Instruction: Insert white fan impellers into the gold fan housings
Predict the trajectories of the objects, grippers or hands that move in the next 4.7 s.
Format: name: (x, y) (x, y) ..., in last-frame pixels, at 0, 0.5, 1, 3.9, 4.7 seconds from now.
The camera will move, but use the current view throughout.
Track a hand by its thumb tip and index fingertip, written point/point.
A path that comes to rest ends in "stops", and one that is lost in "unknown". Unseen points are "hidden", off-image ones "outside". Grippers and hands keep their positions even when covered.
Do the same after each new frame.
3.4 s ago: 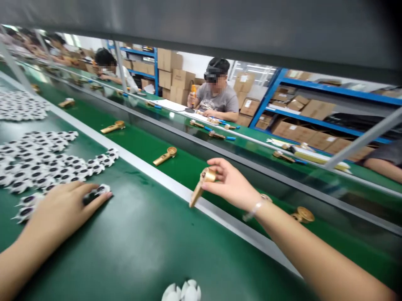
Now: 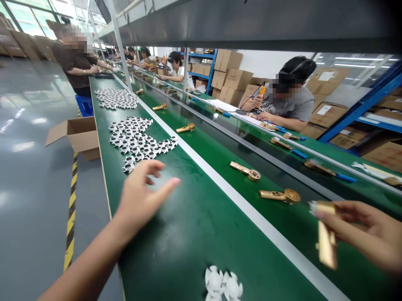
gold fan housing: (245, 171) (237, 161) (321, 258) (281, 193) (281, 193)
white fan impeller: hidden (127, 170) (128, 181) hidden hidden
white fan impeller: hidden hidden hidden (139, 167) (247, 295)
left hand: (176, 176)/(162, 168) (135, 170)/(128, 169) (137, 182)/(127, 172) (150, 170)/(134, 171) outside/(235, 278)

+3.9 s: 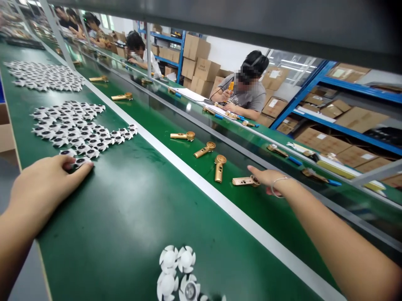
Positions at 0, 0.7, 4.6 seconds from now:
white fan impeller: (80, 163) (181, 264) hidden
left hand: (96, 165)/(76, 169) (184, 276)/(175, 253) unknown

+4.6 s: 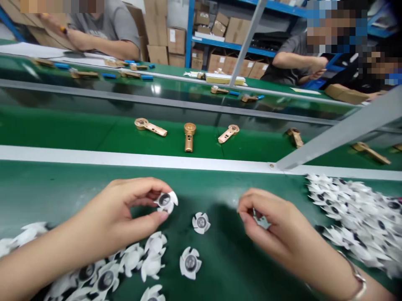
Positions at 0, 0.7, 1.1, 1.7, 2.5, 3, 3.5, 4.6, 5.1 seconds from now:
gold fan housing: (151, 127) (151, 127) (151, 127) (127, 139) (183, 181) (164, 190) (155, 190) (5, 128) (5, 128)
white fan impeller: hidden (160, 211) (139, 202) (9, 142) (104, 212) (112, 206) (114, 202) hidden hidden
right hand: (244, 214)/(243, 224) (177, 205)/(172, 216) (168, 221)/(140, 201) (112, 135)/(118, 132) (157, 202)/(169, 202) (152, 206)/(159, 202) (158, 204)/(161, 198) (206, 140)/(211, 136) (270, 227)/(263, 224)

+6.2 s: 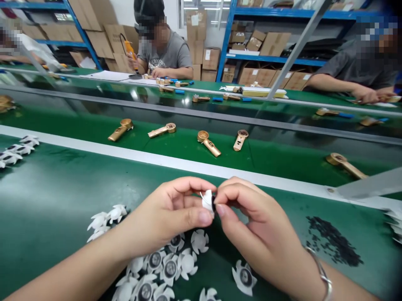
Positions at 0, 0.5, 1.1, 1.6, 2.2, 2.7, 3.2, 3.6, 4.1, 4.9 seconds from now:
gold fan housing: (162, 130) (162, 130) (139, 129) (132, 180) (189, 214) (206, 211) (247, 159) (153, 141) stops
white fan impeller: (209, 202) (209, 206) (158, 153) (165, 159) (193, 196) (198, 196) hidden hidden hidden hidden
white fan impeller: hidden hidden hidden hidden hidden hidden (202, 231) (202, 231) (205, 218) (212, 213)
left hand: (213, 214)/(215, 192) (214, 226)/(210, 196) (148, 155)/(154, 146) (160, 172)/(153, 151) (193, 229)/(187, 184) (203, 212)/(207, 195) (206, 223)/(204, 212) (198, 232)/(202, 216) (204, 226)/(202, 214) (229, 244)/(217, 213)
right hand: (220, 209)/(218, 216) (231, 219)/(215, 219) (135, 123)/(138, 119) (195, 180)/(195, 147) (199, 229)/(198, 178) (200, 218)/(195, 183) (249, 148)/(253, 146) (342, 258)/(329, 255) (327, 246)/(324, 255) (232, 218)/(225, 224)

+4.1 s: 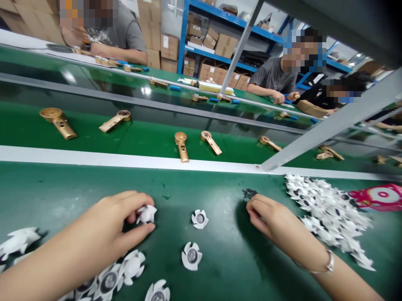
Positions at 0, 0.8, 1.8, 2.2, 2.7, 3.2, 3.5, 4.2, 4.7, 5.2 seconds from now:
gold fan housing: (115, 120) (115, 120) (89, 118) (171, 167) (180, 177) (184, 185) (197, 146) (118, 142) stops
white fan impeller: (146, 215) (119, 211) hidden (25, 162) (25, 168) (55, 179) (160, 141) hidden hidden hidden
white fan impeller: hidden hidden hidden hidden hidden hidden hidden (138, 219) (145, 214) (153, 216)
left hand: (152, 223)/(153, 211) (159, 235)/(152, 207) (5, 139)/(38, 138) (112, 182)/(105, 164) (116, 184)/(102, 172) (119, 189)/(110, 168) (126, 212)/(125, 176) unknown
right hand: (251, 210)/(249, 217) (168, 208)/(157, 217) (69, 122)/(82, 123) (140, 180)/(155, 191) (147, 190)/(161, 200) (160, 195)/(162, 203) (179, 156)/(189, 165) (255, 212)/(253, 214) (244, 210)/(243, 215) (158, 214)/(153, 224)

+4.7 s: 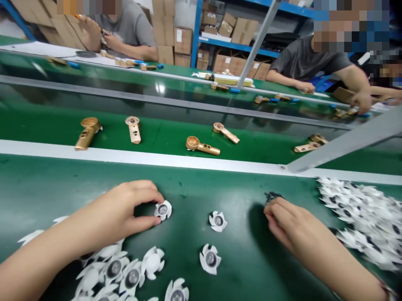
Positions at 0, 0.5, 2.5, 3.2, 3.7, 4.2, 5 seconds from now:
gold fan housing: (133, 129) (133, 129) (133, 129) (133, 129) (133, 129) (133, 129) (50, 88)
white fan impeller: (163, 210) (171, 215) (170, 203) (173, 212) (173, 213) (133, 180) outside
left hand: (158, 214)/(164, 207) (155, 224)/(166, 219) (165, 208)/(176, 199) (170, 242)/(166, 205) (167, 249)/(160, 209) (107, 214)/(96, 179) unknown
right hand: (267, 216)/(265, 220) (176, 215)/(172, 226) (275, 223)/(269, 221) (180, 213)/(173, 225) (175, 208)/(171, 221) (150, 151)/(135, 161) (6, 102)/(30, 109)

